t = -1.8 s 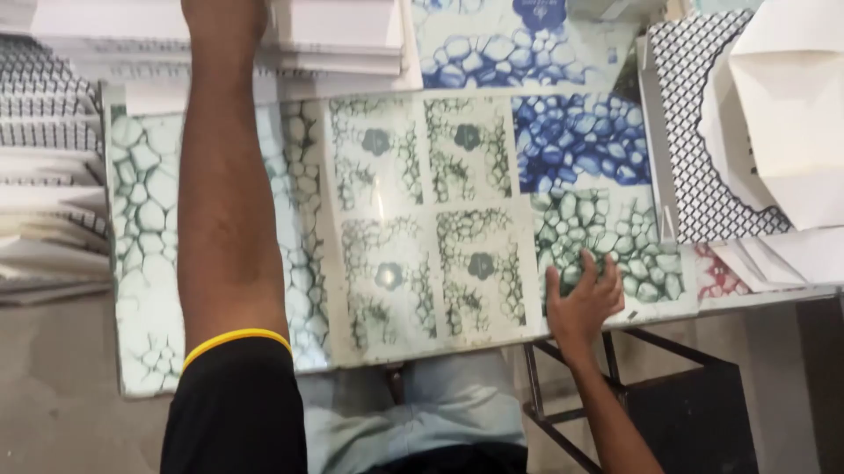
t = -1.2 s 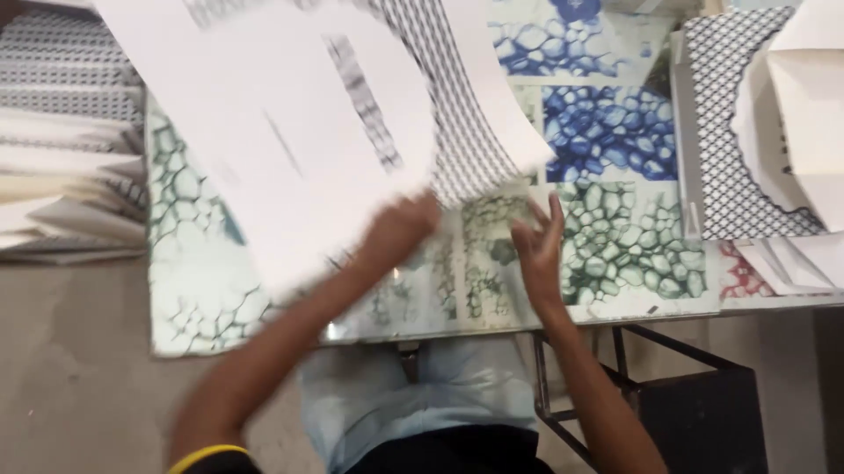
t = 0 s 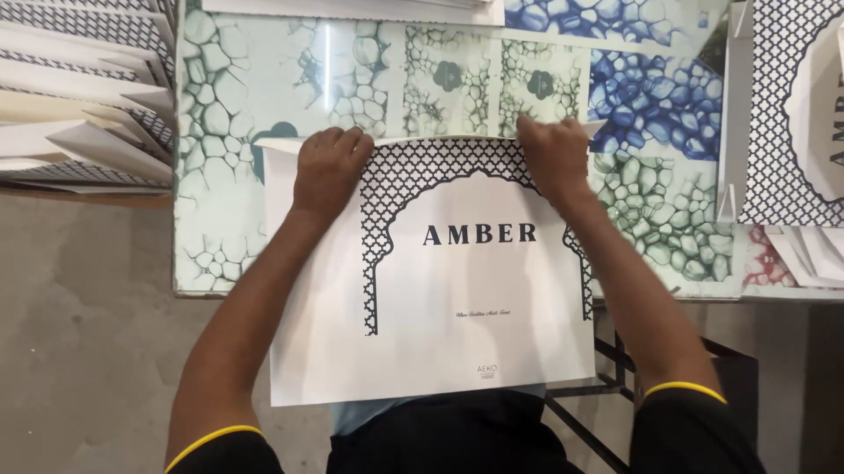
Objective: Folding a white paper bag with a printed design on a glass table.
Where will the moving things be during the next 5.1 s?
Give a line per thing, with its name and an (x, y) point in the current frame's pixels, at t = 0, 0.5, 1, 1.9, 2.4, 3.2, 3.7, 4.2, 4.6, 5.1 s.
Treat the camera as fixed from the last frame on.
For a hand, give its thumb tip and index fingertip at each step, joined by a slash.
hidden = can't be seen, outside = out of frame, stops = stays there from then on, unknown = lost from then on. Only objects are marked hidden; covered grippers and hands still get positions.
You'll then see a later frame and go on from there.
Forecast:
white paper bag with AMBER print: (433, 267) (435, 266) (433, 262) (457, 224) (714, 198) (458, 193) (496, 174) (676, 209) (753, 298) (823, 357)
left hand: (363, 157)/(365, 150) (456, 190)/(451, 140) (347, 183)/(330, 129) (397, 74)/(385, 79) unknown
right hand: (523, 144)/(522, 140) (481, 188)/(489, 140) (523, 171)/(551, 115) (633, 173)/(659, 143) (809, 250)/(812, 217) (451, 390)/(457, 319) (494, 283)/(557, 277) (529, 257)/(703, 285) (571, 348)/outside (647, 417)/(758, 334)

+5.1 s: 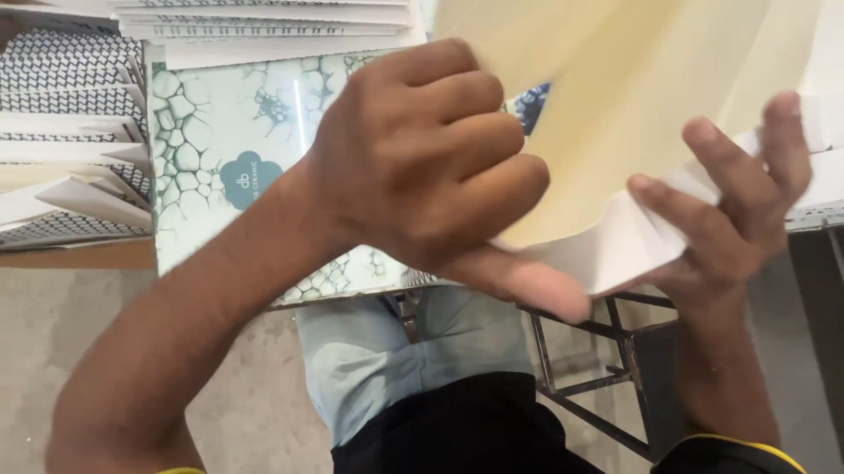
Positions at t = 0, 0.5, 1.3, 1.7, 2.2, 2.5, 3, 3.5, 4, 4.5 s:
white paper bag with AMBER print: (626, 125) (582, 121) (570, 127) (583, 113) (520, 61) (351, 68) (491, 124) (509, 111) (492, 102) (416, 139)
left hand: (575, 318)/(485, 184) (545, 104)/(461, 81) (567, 245)/(505, 189) (666, 286)/(559, 277) (500, 172)/(450, 60) (506, 84)/(501, 50) (408, 300)/(424, 171) (401, 263)/(391, 170) (393, 226)/(332, 220) (145, 159)/(165, 145)
right hand: (577, 275)/(636, 179) (535, 232)/(608, 148) (566, 254)/(591, 234) (648, 266)/(667, 245) (724, 140)/(746, 111) (523, 78)/outside (587, 62)/outside (600, 237)/(632, 133) (484, 215)/(514, 161) (552, 13)/outside

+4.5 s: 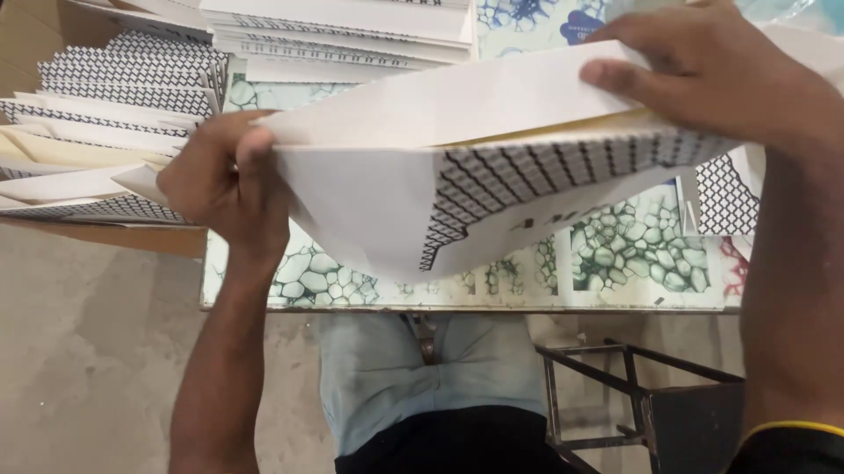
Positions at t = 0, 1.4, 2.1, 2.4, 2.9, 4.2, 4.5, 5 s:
white paper bag with AMBER print: (481, 158) (431, 264) (441, 262) (444, 257) (442, 257) (426, 272) (434, 253) (436, 237)
left hand: (270, 136)/(274, 130) (367, 126)/(345, 141) (374, 160)/(365, 131) (386, 170)/(362, 131) (375, 165)/(343, 123) (369, 230)/(325, 189) (396, 248)/(315, 192) (339, 206)/(307, 179)
right hand: (608, 73)/(621, 56) (528, 155)/(547, 169) (483, 174)/(513, 139) (482, 179)/(513, 141) (483, 169)/(517, 134) (382, 168)/(392, 167) (375, 128)/(391, 138) (430, 141)/(443, 92)

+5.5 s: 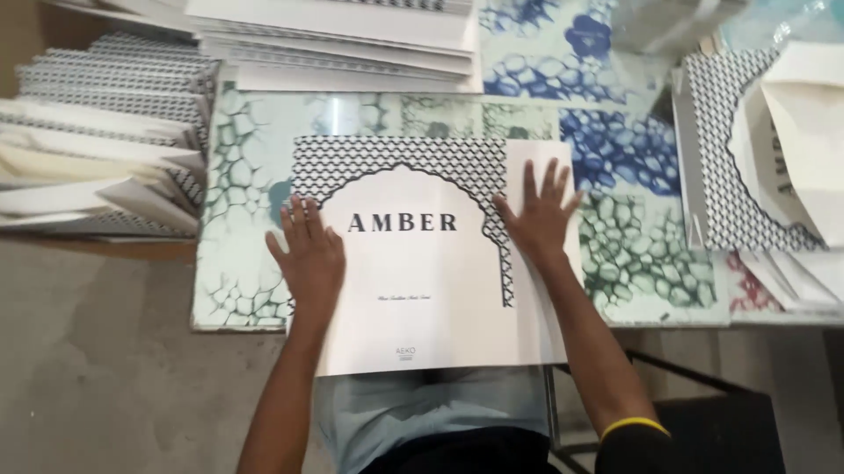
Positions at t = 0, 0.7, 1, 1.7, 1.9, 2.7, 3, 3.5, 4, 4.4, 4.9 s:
white paper bag with AMBER print: (433, 253) (429, 272) (429, 264) (426, 255) (408, 269) (412, 352) (403, 346) (424, 275) (418, 262) (431, 248) (442, 227)
left hand: (328, 227)/(306, 198) (339, 183)/(323, 146) (339, 179)/(319, 143) (339, 358)/(306, 326) (302, 333)/(256, 309) (560, 260)/(499, 257) (547, 225)/(484, 237) (472, 261)/(447, 210) (378, 254)/(342, 217) (321, 263)/(292, 241) (330, 230)/(320, 240)
right hand: (497, 200)/(536, 163) (486, 208)/(524, 173) (488, 201)/(526, 160) (519, 178)/(568, 153) (545, 184)/(565, 170) (591, 203)/(569, 249) (603, 162)/(579, 214) (599, 126)/(587, 135) (488, 228)/(542, 188) (518, 257)/(575, 220) (545, 235)/(543, 240)

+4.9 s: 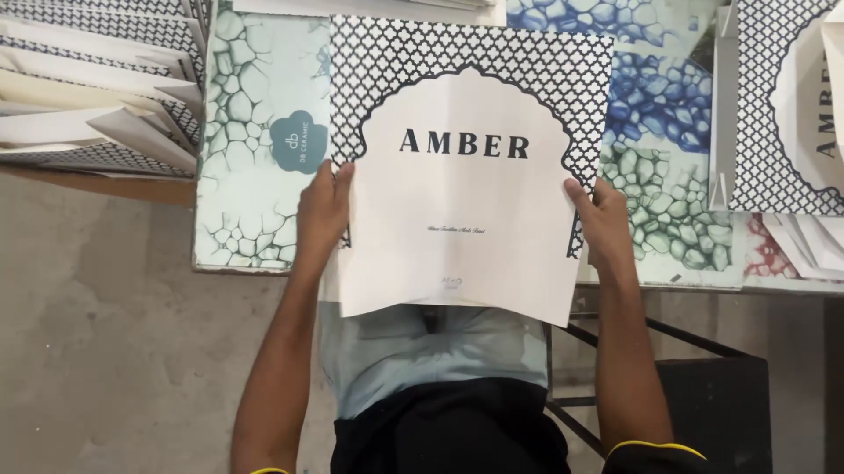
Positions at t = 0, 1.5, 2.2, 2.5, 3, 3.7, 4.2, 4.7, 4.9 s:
white paper bag with AMBER print: (462, 171) (432, 171) (435, 164) (434, 168) (440, 187) (469, 144) (439, 152) (437, 157) (439, 163)
left hand: (347, 167)/(336, 178) (368, 99)/(353, 45) (375, 225)/(351, 181) (368, 230)/(345, 185) (359, 295)/(387, 273) (344, 203)/(333, 183) (438, 240)/(421, 199) (412, 247)/(353, 200) (377, 230)/(310, 181)
right hand: (568, 186)/(564, 193) (467, 119)/(479, 64) (472, 123)/(490, 79) (479, 214)/(498, 168) (557, 201)/(558, 178) (466, 214)/(497, 143) (429, 181)/(450, 123) (426, 190)/(436, 99) (427, 199)/(433, 105)

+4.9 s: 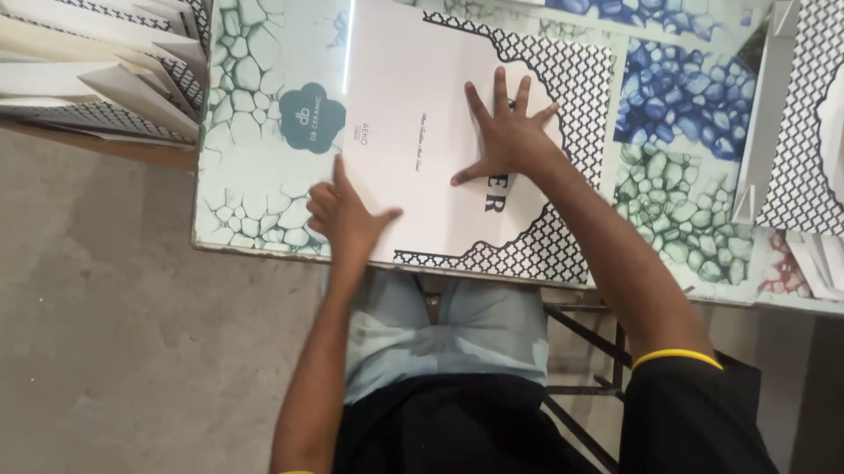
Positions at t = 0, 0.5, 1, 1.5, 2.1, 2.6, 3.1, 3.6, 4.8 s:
white paper bag with AMBER print: (472, 149) (488, 145) (486, 153) (488, 150) (481, 157) (499, 163) (490, 196) (492, 235) (495, 242)
left hand: (402, 215)/(336, 159) (396, 185)/(382, 140) (412, 111)/(428, 112) (455, 86)/(497, 91) (497, 171)/(478, 187) (531, 189)/(471, 182) (383, 234)/(362, 191) unknown
right hand: (455, 185)/(471, 83) (463, 216)/(469, 107) (471, 170)/(482, 68) (470, 217)/(478, 122) (460, 220)/(473, 157) (551, 32)/(538, 30) (526, 59)/(529, 54) (500, 119)/(488, 107) (508, 132)/(516, 116)

